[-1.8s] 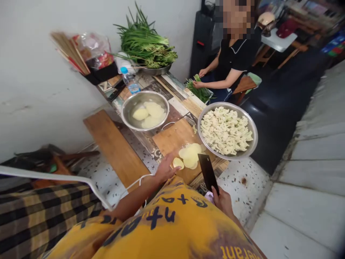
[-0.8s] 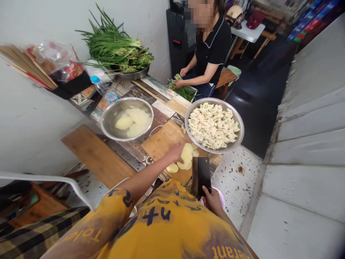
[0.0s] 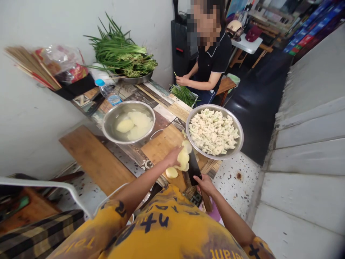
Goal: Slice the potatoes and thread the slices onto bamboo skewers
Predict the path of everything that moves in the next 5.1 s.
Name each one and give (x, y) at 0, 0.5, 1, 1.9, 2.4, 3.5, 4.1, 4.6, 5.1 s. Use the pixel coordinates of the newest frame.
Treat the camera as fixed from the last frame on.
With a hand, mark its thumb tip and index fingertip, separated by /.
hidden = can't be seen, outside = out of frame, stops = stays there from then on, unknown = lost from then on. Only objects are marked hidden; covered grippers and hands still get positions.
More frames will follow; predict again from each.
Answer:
cleaver: (194, 168) (181, 147) (145, 120) (183, 167) (182, 168) (180, 172) (179, 171) (177, 169) (177, 166)
peeled potato piece: (171, 173) (171, 173) (171, 173) (174, 169) stops
bunch of potato slices: (184, 156) (168, 139) (134, 128) hidden hidden hidden hidden hidden hidden
left hand: (181, 166)/(183, 146) (167, 147)/(164, 127) (135, 129)/(125, 121) (169, 181)/(174, 174) (175, 175)/(179, 168) (170, 177)/(176, 176) (168, 180)/(175, 175) (170, 176)/(176, 173) (172, 176)/(176, 172)
right hand: (194, 175)/(196, 180) (183, 156)/(186, 163) (153, 129)/(156, 133) (193, 180)/(194, 184) (192, 179)/(193, 183) (199, 189)/(198, 191) (197, 188)/(196, 188) (194, 185)/(192, 184) (193, 180)/(191, 181)

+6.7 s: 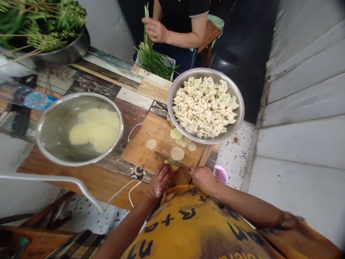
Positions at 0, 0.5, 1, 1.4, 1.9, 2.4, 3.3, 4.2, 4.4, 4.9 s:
cleaver: (173, 161) (175, 166) (183, 159) (176, 164) (175, 167) (179, 171) (175, 166) (178, 172) (176, 166) (178, 174)
left hand: (170, 176)/(174, 170) (171, 176)/(175, 171) (174, 170)/(171, 163) (170, 162)/(167, 168) (170, 167)/(169, 172) (169, 168)/(166, 174) (169, 168)/(167, 174) (169, 169)/(167, 174) (170, 167)/(167, 175) (168, 171)/(167, 174)
right hand: (193, 173)/(193, 174) (200, 177)/(200, 178) (200, 173)/(203, 176) (190, 174)/(192, 176) (197, 182)/(194, 182) (201, 188)/(200, 187) (196, 181)/(194, 181) (200, 187)/(199, 187) (194, 179)/(193, 179) (201, 188)/(201, 189)

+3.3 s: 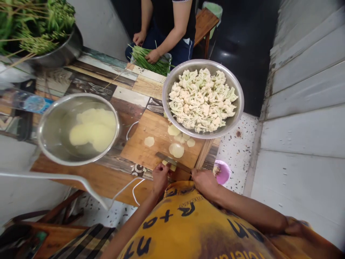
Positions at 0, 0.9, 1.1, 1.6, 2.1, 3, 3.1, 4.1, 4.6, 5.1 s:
cleaver: (174, 163) (177, 168) (175, 163) (177, 170) (173, 162) (173, 161) (174, 164) (172, 150) (170, 156) (181, 156)
left hand: (168, 164)/(166, 171) (168, 165)/(166, 171) (169, 163)/(166, 171) (168, 167)/(167, 170) (169, 164)/(166, 171) (169, 163)/(167, 171) (169, 163)/(167, 171) (170, 163)/(168, 169) (170, 160)/(169, 166) (170, 163)/(170, 164)
right hand: (195, 176)/(194, 176) (199, 182)/(199, 182) (194, 174)/(193, 175) (200, 183)/(200, 184) (192, 175)/(192, 175) (189, 173)/(191, 174) (192, 176)/(195, 178) (188, 162)/(191, 163) (185, 167)/(188, 169) (196, 167)/(199, 170)

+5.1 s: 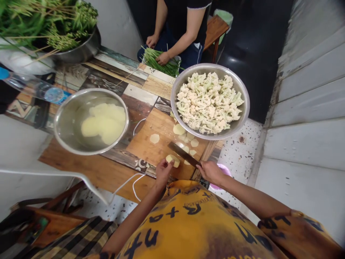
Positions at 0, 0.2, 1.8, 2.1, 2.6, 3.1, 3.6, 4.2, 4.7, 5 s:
cleaver: (184, 155) (185, 160) hidden (194, 153) (181, 167) (181, 168) (181, 167) (180, 160) (179, 166) (180, 166)

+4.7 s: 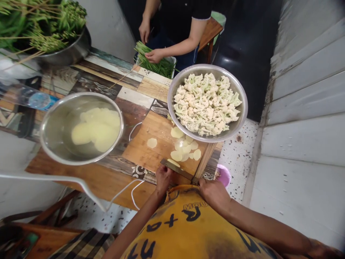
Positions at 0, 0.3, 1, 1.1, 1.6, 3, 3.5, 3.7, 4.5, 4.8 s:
cleaver: (178, 170) (180, 171) (178, 169) (179, 170) (186, 170) hidden (177, 165) (176, 164) (179, 166) (175, 161)

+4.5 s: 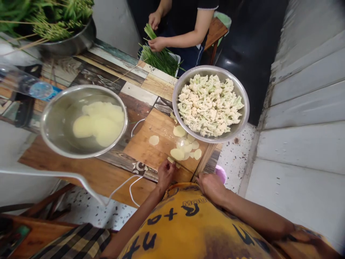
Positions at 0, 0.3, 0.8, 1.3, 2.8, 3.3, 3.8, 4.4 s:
cleaver: (180, 164) (176, 159) (181, 161) (176, 160) (176, 155) (169, 151) (178, 156) (175, 154)
right hand: (197, 178)/(201, 181) (189, 170)/(192, 174) (199, 176)/(202, 180) (190, 171)/(194, 174) (187, 168)/(190, 170) (185, 166)/(188, 166) (194, 170)/(198, 173) (190, 168)/(194, 171)

